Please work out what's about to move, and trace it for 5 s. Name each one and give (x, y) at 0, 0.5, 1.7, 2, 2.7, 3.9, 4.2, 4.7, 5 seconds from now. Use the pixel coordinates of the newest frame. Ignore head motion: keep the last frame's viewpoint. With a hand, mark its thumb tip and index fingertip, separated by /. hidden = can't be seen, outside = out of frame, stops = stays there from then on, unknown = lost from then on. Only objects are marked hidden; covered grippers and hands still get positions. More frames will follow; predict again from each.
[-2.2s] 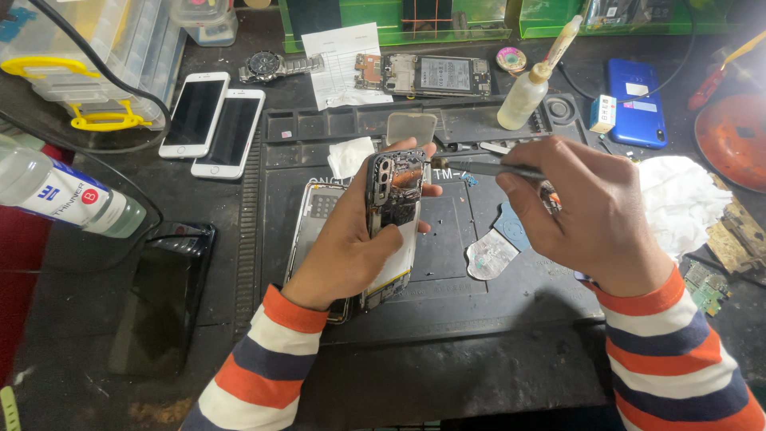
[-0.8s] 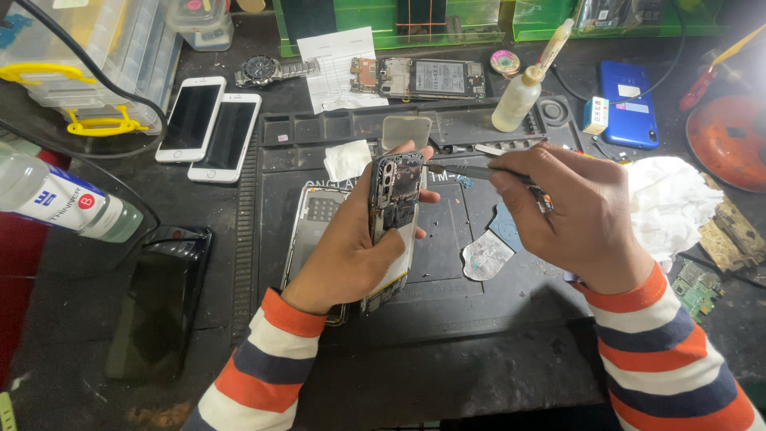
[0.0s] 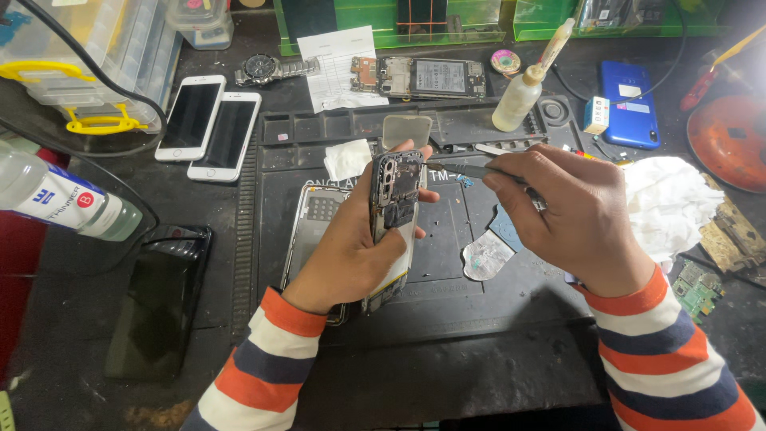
opened smartphone with exposed internals: (393, 227) (387, 225) (412, 256) (410, 255) (409, 255) (386, 226) (386, 226) (393, 228) (401, 239)
slim gray scraper tool: (486, 174) (494, 192) (518, 161) (510, 163) (511, 164) (487, 195) (488, 196) (482, 203) (524, 175)
left hand: (404, 228)/(413, 147) (397, 225)/(404, 143) (447, 263)/(429, 135) (446, 257)/(435, 143) (453, 256)/(444, 149) (402, 214)/(377, 117) (402, 215)/(377, 117) (406, 223)/(391, 119) (419, 237)/(420, 135)
right hand: (491, 174)/(494, 171) (496, 191)/(499, 191) (533, 163)/(534, 156) (522, 167)/(526, 158) (522, 163)/(525, 163) (516, 193)/(505, 197) (520, 194)/(508, 197) (513, 205)/(512, 200) (569, 180)/(565, 172)

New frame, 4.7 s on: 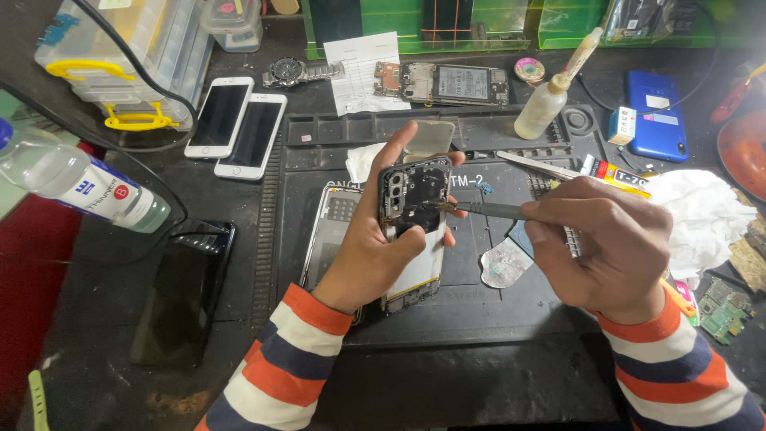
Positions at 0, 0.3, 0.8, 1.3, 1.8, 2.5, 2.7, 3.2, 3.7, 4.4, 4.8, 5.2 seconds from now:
opened smartphone with exposed internals: (414, 232) (423, 243) (433, 250) (372, 220) (392, 241) (385, 233) (383, 234) (432, 260) (429, 256) (426, 253) stops
slim gray scraper tool: (504, 211) (547, 184) (536, 175) (560, 151) (555, 150) (537, 210) (534, 212) (542, 166) (533, 169) (529, 164) stops
left hand: (427, 228)/(416, 125) (442, 242)/(445, 142) (454, 252)/(458, 142) (382, 205)/(394, 139) (411, 224)/(427, 171) (399, 216)/(392, 138) (398, 216)/(392, 142) (448, 261)/(464, 159) (441, 258)/(461, 159) (441, 254)/(446, 150) (437, 255)/(451, 154) (436, 255)/(452, 154)
right hand: (535, 214)/(535, 208) (594, 190)/(590, 183) (566, 180)/(566, 174) (585, 155)/(580, 149) (569, 151)/(566, 146) (557, 204)/(550, 209) (554, 209)/(544, 211) (581, 157)/(575, 162) (568, 162)/(566, 167) (555, 173)/(560, 162) stops

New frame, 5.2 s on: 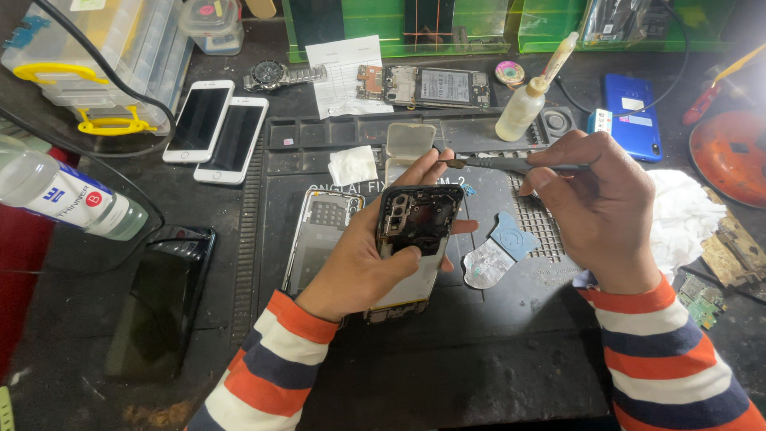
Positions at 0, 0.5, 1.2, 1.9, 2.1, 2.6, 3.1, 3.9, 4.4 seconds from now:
opened smartphone with exposed internals: (410, 251) (409, 250) (411, 251) (395, 234) (401, 245) (410, 246) stops
slim gray scraper tool: (509, 164) (511, 164) (512, 165) (506, 193) (495, 209) (498, 219) stops
left hand: (423, 254)/(437, 154) (420, 253)/(436, 154) (423, 252)/(437, 154) (403, 235)/(385, 122) (409, 250)/(413, 138) (422, 247)/(433, 169) (422, 249)/(434, 171) stops
right hand: (536, 174)/(540, 164) (538, 174)/(544, 166) (537, 171)/(542, 166) (534, 199)/(550, 198) (538, 220)/(551, 219) (530, 233)/(540, 227) (534, 228)/(544, 225) (537, 227)/(551, 222) (533, 235)/(549, 224)

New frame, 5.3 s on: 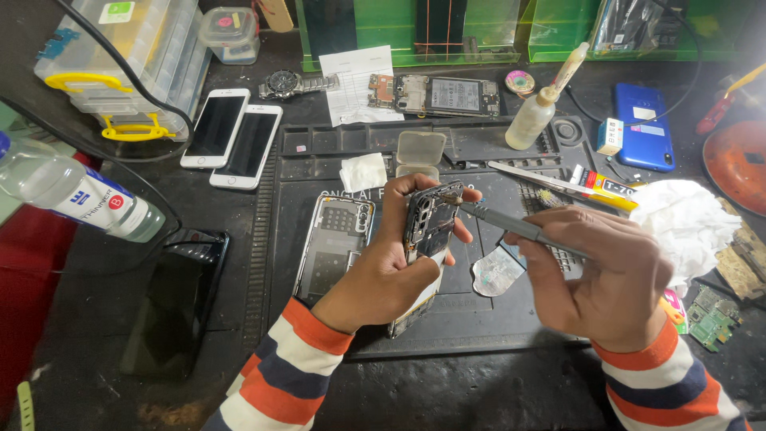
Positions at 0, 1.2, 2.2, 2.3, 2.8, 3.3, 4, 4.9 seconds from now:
opened smartphone with exposed internals: (424, 256) (422, 257) (418, 269) (419, 271) (414, 272) (416, 273) (419, 262) (425, 254)
slim gray scraper tool: (517, 226) (508, 209) (506, 202) (504, 204) (499, 208) (508, 214) (509, 206) (507, 199)
left hand: (433, 260)/(440, 195) (436, 253)/(438, 189) (433, 258)/(439, 195) (434, 259)/(440, 192) (430, 260)/(446, 202) (428, 265)/(449, 201) (431, 258)/(436, 206) (439, 256)/(443, 174)
right hand: (523, 239)/(527, 242) (520, 213)/(532, 207) (509, 205)/(510, 193) (501, 212)/(503, 187) (506, 209)/(500, 203) (504, 219)/(506, 203) (508, 217)/(520, 186) (530, 198)/(504, 206)

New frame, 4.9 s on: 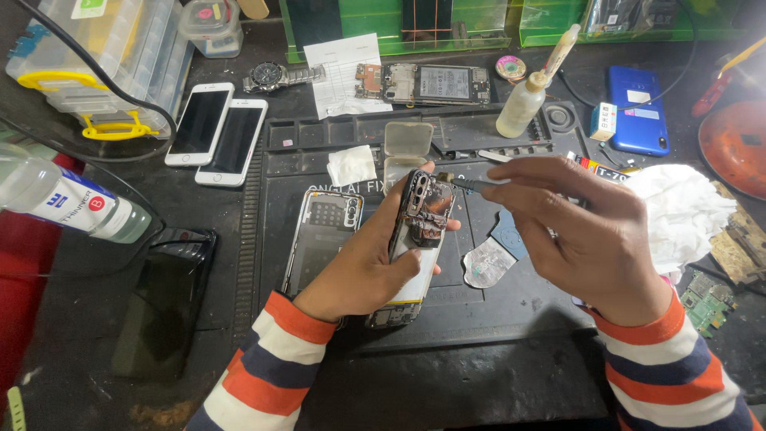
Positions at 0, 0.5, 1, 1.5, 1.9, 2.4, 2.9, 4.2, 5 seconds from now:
slim gray scraper tool: (493, 190) (507, 183) (493, 199) (506, 191) (504, 190) (502, 191) (512, 192) (504, 190) (505, 187)
right hand: (516, 189)/(490, 198) (520, 182)/(513, 179) (498, 197)/(496, 195) (513, 187)/(508, 185) (510, 189)/(508, 187) (512, 189)/(507, 195) (511, 198)/(512, 180) (501, 202)/(504, 181) (515, 186)/(513, 180)

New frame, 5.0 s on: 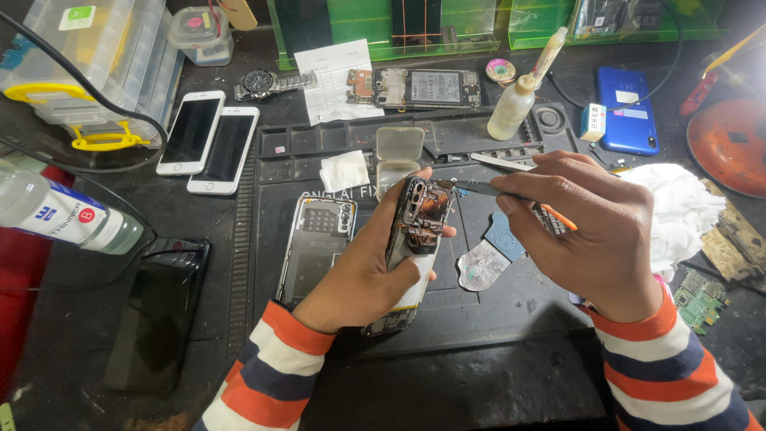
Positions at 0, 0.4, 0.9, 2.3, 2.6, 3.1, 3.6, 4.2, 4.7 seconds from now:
slim gray scraper tool: (494, 190) (492, 182) (487, 187) (478, 199) (479, 198) (493, 208) (483, 203) stops
left hand: (422, 255)/(428, 172) (437, 261)/(427, 158) (432, 255)/(427, 166) (420, 252)/(429, 170) (422, 253)/(429, 169) (421, 256)/(431, 172) (425, 251)/(426, 176) stops
right hand: (504, 189)/(502, 183) (498, 185)/(489, 180) (496, 188)/(485, 184) (493, 197)/(483, 196) (500, 197)/(484, 199) (481, 224)/(488, 184) (491, 208)/(486, 190) (488, 208)/(485, 196) (488, 211)/(479, 198)

